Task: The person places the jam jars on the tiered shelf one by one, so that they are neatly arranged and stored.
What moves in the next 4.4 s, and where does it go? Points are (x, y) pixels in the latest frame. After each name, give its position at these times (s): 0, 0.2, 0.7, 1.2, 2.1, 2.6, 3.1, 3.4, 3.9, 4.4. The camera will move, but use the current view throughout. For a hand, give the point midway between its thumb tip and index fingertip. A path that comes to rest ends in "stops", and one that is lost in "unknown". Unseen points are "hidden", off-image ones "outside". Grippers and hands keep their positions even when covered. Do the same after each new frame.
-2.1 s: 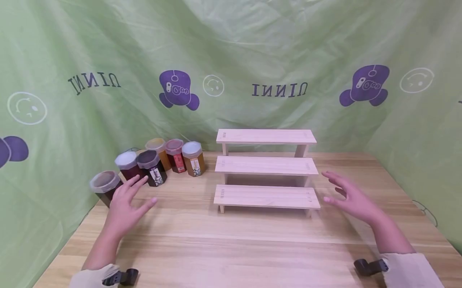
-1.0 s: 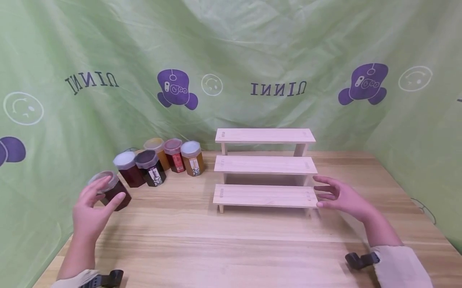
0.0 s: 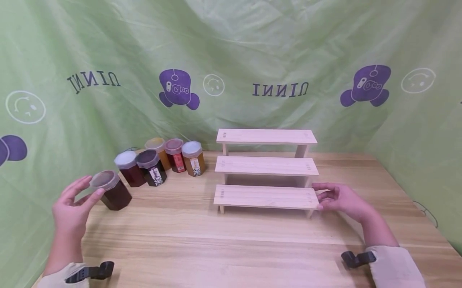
dark brown jam jar: (112, 190) (112, 190) (111, 190) (111, 190) (120, 193) (127, 191) (137, 186) (144, 182) (157, 178) (169, 172)
left hand: (93, 185) (94, 185) (93, 188) (99, 184) (110, 185) (118, 183) (128, 178) (136, 175) (150, 170) (162, 164)

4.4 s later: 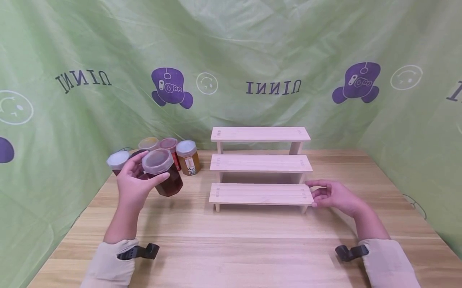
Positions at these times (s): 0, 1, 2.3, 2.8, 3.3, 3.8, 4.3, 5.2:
dark brown jam jar: (163, 172) (187, 164) (218, 159) (226, 154) (237, 149) (249, 144) (260, 134) (271, 122)
left hand: (156, 164) (181, 155) (215, 148) (224, 142) (236, 138) (250, 132) (260, 121) (271, 109)

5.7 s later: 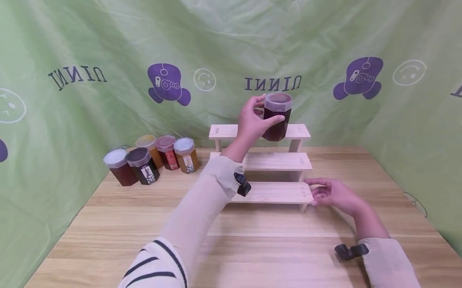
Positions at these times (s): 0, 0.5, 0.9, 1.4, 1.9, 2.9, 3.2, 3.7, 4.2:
left hand: (275, 105) (275, 107) (276, 111) (274, 121) (264, 127) (250, 145) (245, 154) (236, 164) (223, 170)

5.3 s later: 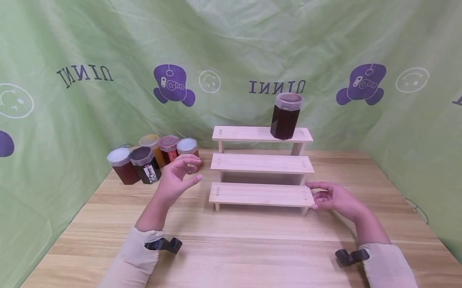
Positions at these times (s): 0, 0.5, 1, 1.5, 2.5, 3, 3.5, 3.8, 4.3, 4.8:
dark purple jam jar with white label: (145, 165) (145, 165) (145, 165) (145, 165) (147, 165) (148, 166) (151, 168) (153, 169) (159, 170) (163, 173)
left hand: (199, 171) (181, 165) (160, 159) (141, 159) (140, 164) (140, 160) (145, 161) (146, 162) (152, 164) (157, 166)

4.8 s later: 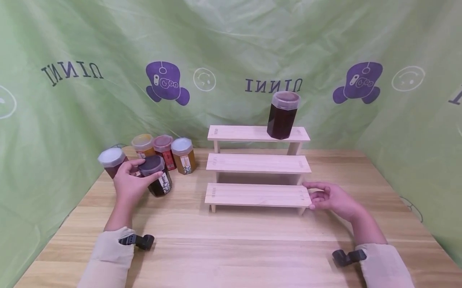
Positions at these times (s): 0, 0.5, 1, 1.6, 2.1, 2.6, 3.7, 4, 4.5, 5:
dark purple jam jar with white label: (156, 176) (162, 176) (168, 172) (175, 165) (182, 158) (188, 152) (202, 136) (207, 130) (215, 124) (219, 120)
left hand: (150, 167) (157, 167) (163, 164) (171, 156) (177, 148) (185, 141) (200, 123) (205, 116) (213, 110) (218, 106)

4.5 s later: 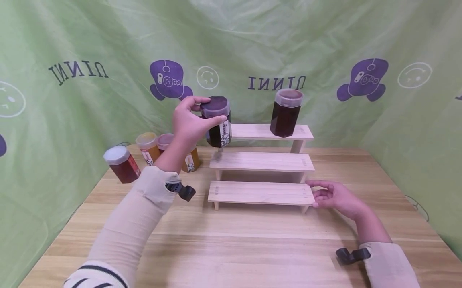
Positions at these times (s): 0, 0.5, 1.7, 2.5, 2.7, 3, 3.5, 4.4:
dark purple jam jar with white label: (217, 122) (222, 118) (230, 112) stops
left hand: (216, 108) (221, 104) (225, 98) (223, 103) (221, 106) (218, 111) (210, 116) (199, 132)

